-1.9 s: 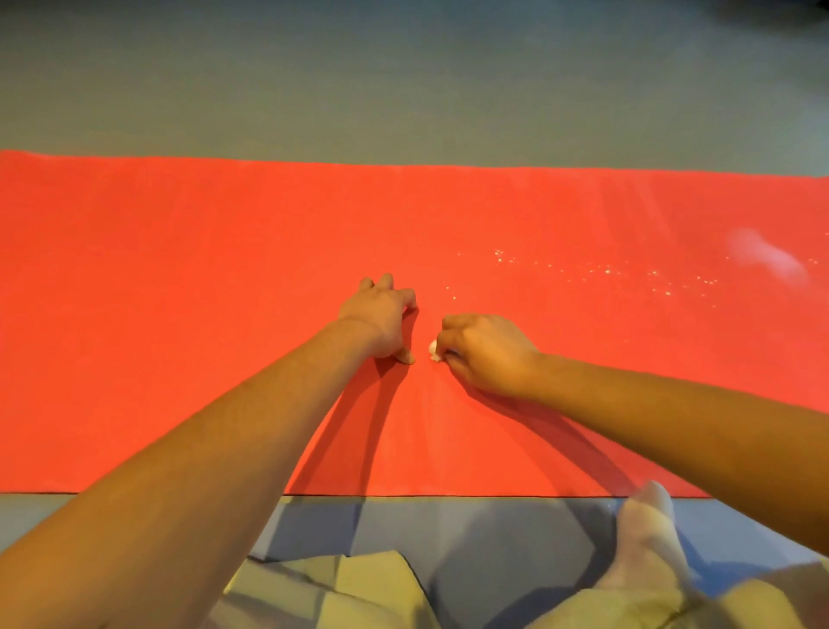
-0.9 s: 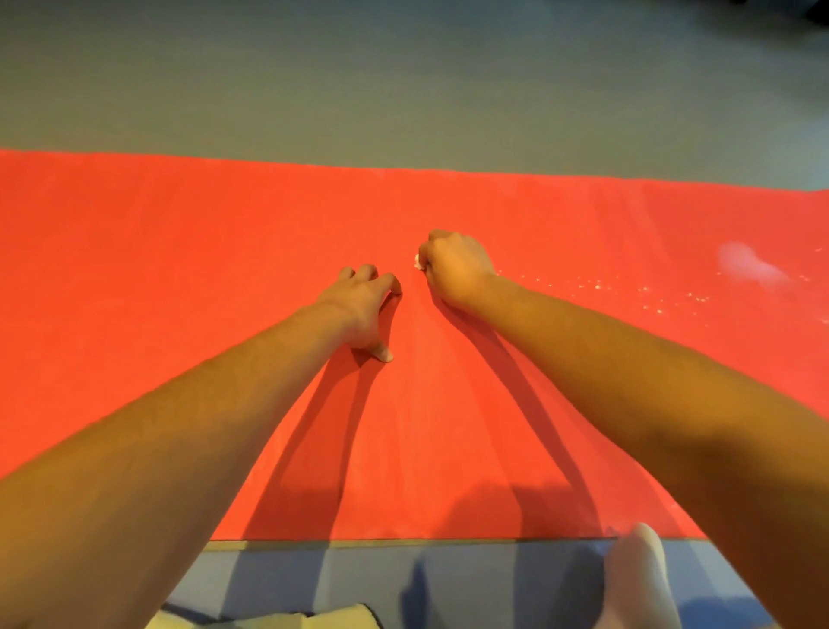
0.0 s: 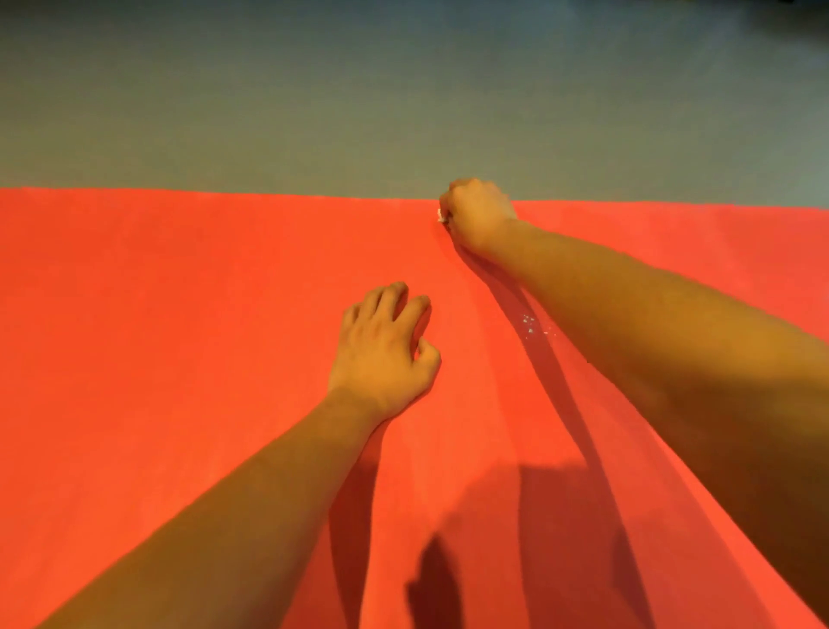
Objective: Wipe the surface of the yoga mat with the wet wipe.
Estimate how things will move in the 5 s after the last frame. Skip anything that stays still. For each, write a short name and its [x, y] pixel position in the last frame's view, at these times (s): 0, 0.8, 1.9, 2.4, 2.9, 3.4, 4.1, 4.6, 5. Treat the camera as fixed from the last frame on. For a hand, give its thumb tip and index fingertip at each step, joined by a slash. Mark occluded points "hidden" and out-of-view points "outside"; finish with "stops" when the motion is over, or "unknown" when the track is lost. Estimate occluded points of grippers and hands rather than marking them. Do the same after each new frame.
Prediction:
crumpled white wet wipe: [442, 217] [446, 199] [461, 413] [462, 416] [481, 457] [497, 625] hidden hidden hidden
red yoga mat: [464, 376] [464, 376] [464, 376] [464, 376] [464, 376] [464, 376] [481, 382] [491, 383] [442, 368]
left hand: [423, 348]/[421, 312] [424, 342]/[423, 304] [419, 342]/[419, 318] [423, 344]/[418, 334] [430, 422]/[417, 401] [453, 600]/[426, 561] outside outside outside
right hand: [456, 223]/[450, 218] [462, 203]/[458, 202] [480, 427]/[473, 428] [486, 427]/[470, 430] [501, 463]/[493, 459] outside/[512, 619] outside outside outside

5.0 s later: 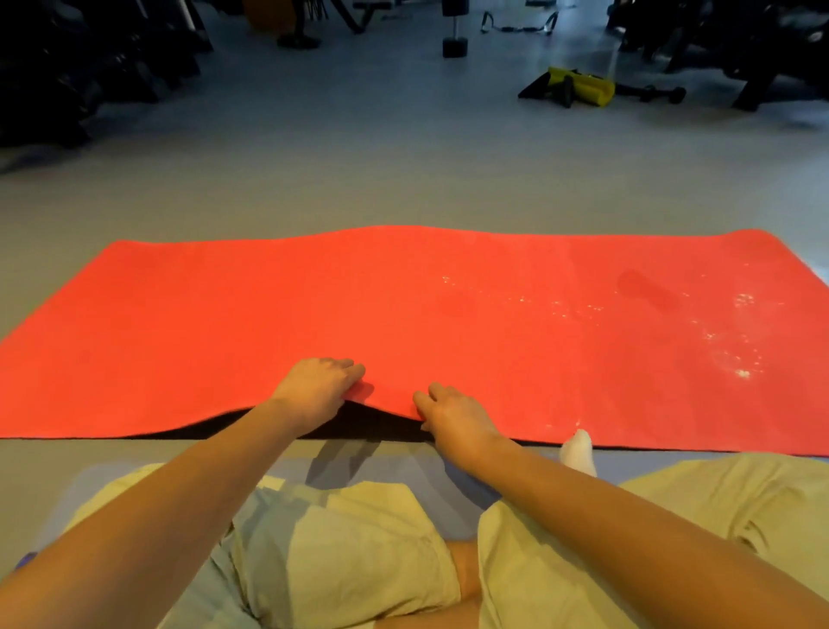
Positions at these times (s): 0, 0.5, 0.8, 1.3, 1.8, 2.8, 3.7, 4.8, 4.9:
crumpled white wet wipe: hidden [417, 436] [418, 409] [418, 414] [420, 394] [420, 285] [419, 292] [433, 239] [432, 241]
red yoga mat: [425, 303] [423, 323] stops
left hand: [358, 383]/[349, 384] [390, 415]/[388, 385] [393, 418]/[398, 379] [395, 419]/[404, 356] [405, 359]/[402, 332] [399, 338]/[403, 321] [410, 311]/[410, 298] [415, 303]/[418, 288] [415, 303]/[418, 288]
right hand: [438, 424]/[431, 416] [428, 438]/[420, 443] [427, 410]/[420, 411] [426, 418]/[434, 419] [427, 398]/[432, 399] [429, 288]/[426, 289] [429, 294]/[426, 297] [443, 240]/[439, 241] [441, 243]/[439, 244]

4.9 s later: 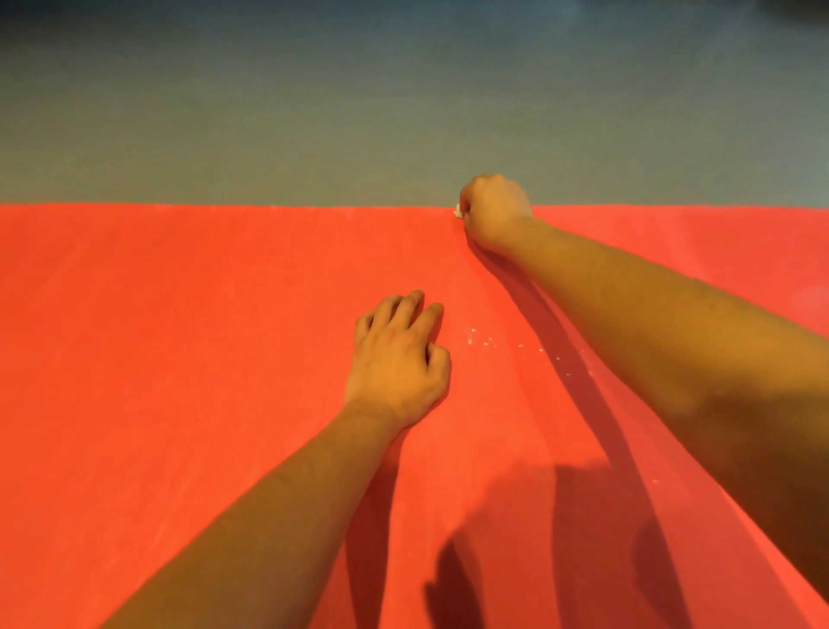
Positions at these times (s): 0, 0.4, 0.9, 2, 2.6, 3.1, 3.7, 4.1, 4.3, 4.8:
crumpled white wet wipe: [459, 211] [465, 338] [462, 368] [464, 323] [474, 341] [516, 612] outside outside outside outside
left hand: [431, 349]/[435, 310] [431, 353]/[432, 326] [427, 351]/[429, 326] [427, 348]/[429, 331] [437, 343]/[430, 330] [443, 403]/[442, 364] outside/[444, 578] outside outside outside
right hand: [476, 216]/[469, 216] [485, 349]/[476, 351] [480, 377]/[474, 380] [481, 334]/[471, 336] [497, 349]/[484, 350] outside/[533, 627] outside outside outside outside

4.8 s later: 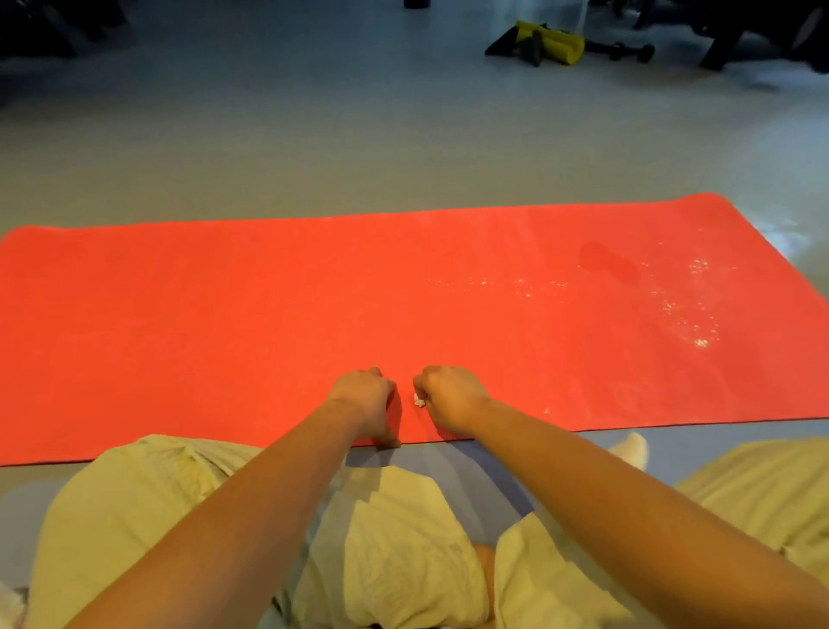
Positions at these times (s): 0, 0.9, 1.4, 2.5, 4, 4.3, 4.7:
crumpled white wet wipe: [420, 399] [445, 396] [383, 419] [378, 370] [387, 263] [387, 244] [388, 232]
red yoga mat: [376, 307] [373, 306] [337, 317] [343, 320] stops
left hand: [399, 442]/[386, 400] [382, 397]/[396, 393] [343, 420]/[335, 416] [377, 336]/[368, 321] [378, 305]/[374, 287] [379, 300]/[376, 281] [380, 298]/[377, 279]
right hand: [435, 397]/[424, 398] [458, 421]/[448, 396] [392, 446]/[385, 417] [386, 373]/[385, 378] [395, 266]/[390, 269] [397, 247]/[393, 249] [396, 234]/[392, 235]

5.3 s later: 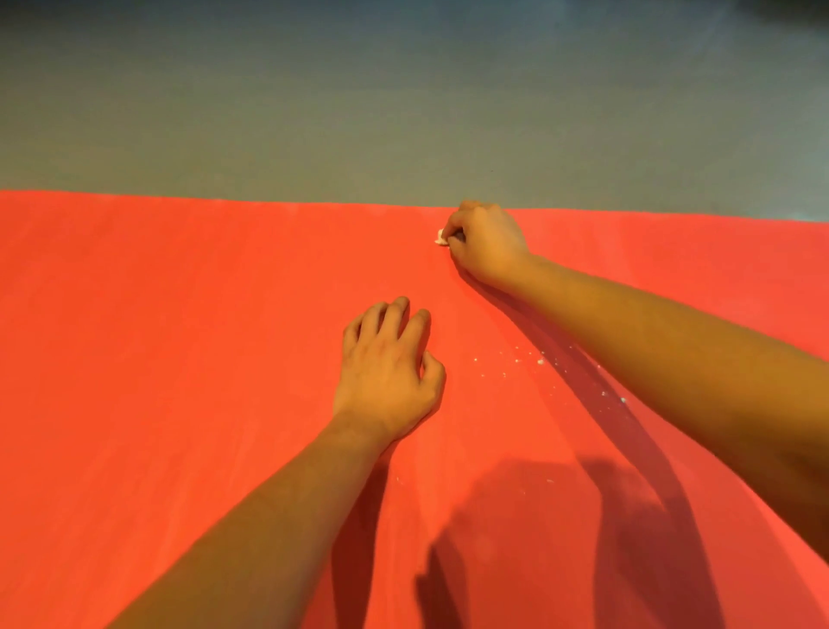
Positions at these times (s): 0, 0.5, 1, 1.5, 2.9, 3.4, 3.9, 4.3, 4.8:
crumpled white wet wipe: [442, 237] [444, 283] [453, 284] [459, 312] [472, 446] [472, 535] outside outside outside
left hand: [425, 359]/[418, 321] [422, 355]/[418, 322] [417, 354]/[415, 322] [419, 352]/[414, 333] [439, 450]/[426, 420] [453, 570]/[443, 467] outside/[447, 501] outside/[449, 504] [456, 592]/[446, 490]
right hand: [457, 242]/[446, 245] [464, 292]/[449, 294] [474, 294]/[458, 296] [475, 319]/[461, 321] [492, 459]/[477, 455] [491, 551]/[478, 535] outside outside outside

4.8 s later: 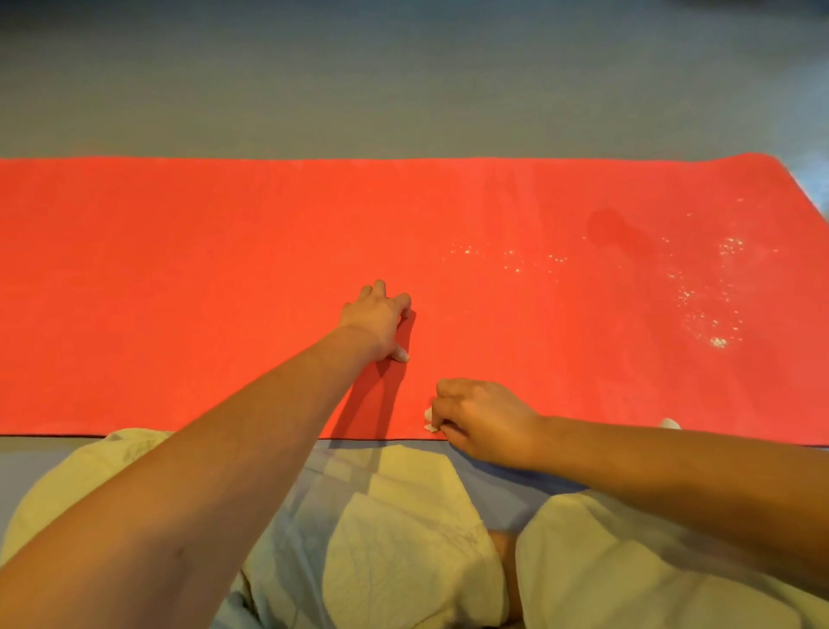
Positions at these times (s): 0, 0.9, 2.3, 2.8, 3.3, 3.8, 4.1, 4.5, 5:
crumpled white wet wipe: [430, 419] [430, 293] [429, 238] [431, 218] [434, 164] [439, 158] [435, 187] [438, 184] [440, 249]
left hand: [408, 364]/[403, 316] [405, 348]/[414, 283] [416, 290]/[415, 251] [414, 252]/[409, 246] [416, 251]/[418, 227] [419, 246]/[419, 228] [418, 244]/[419, 227] [419, 244]/[420, 228] [417, 243]/[424, 234]
right hand: [445, 424]/[439, 429] [442, 295]/[433, 297] [444, 248]/[436, 249] [441, 221]/[438, 219] [443, 167]/[442, 164] [447, 162]/[448, 159] [449, 193]/[445, 194] [451, 188]/[446, 188] [449, 248]/[443, 251]

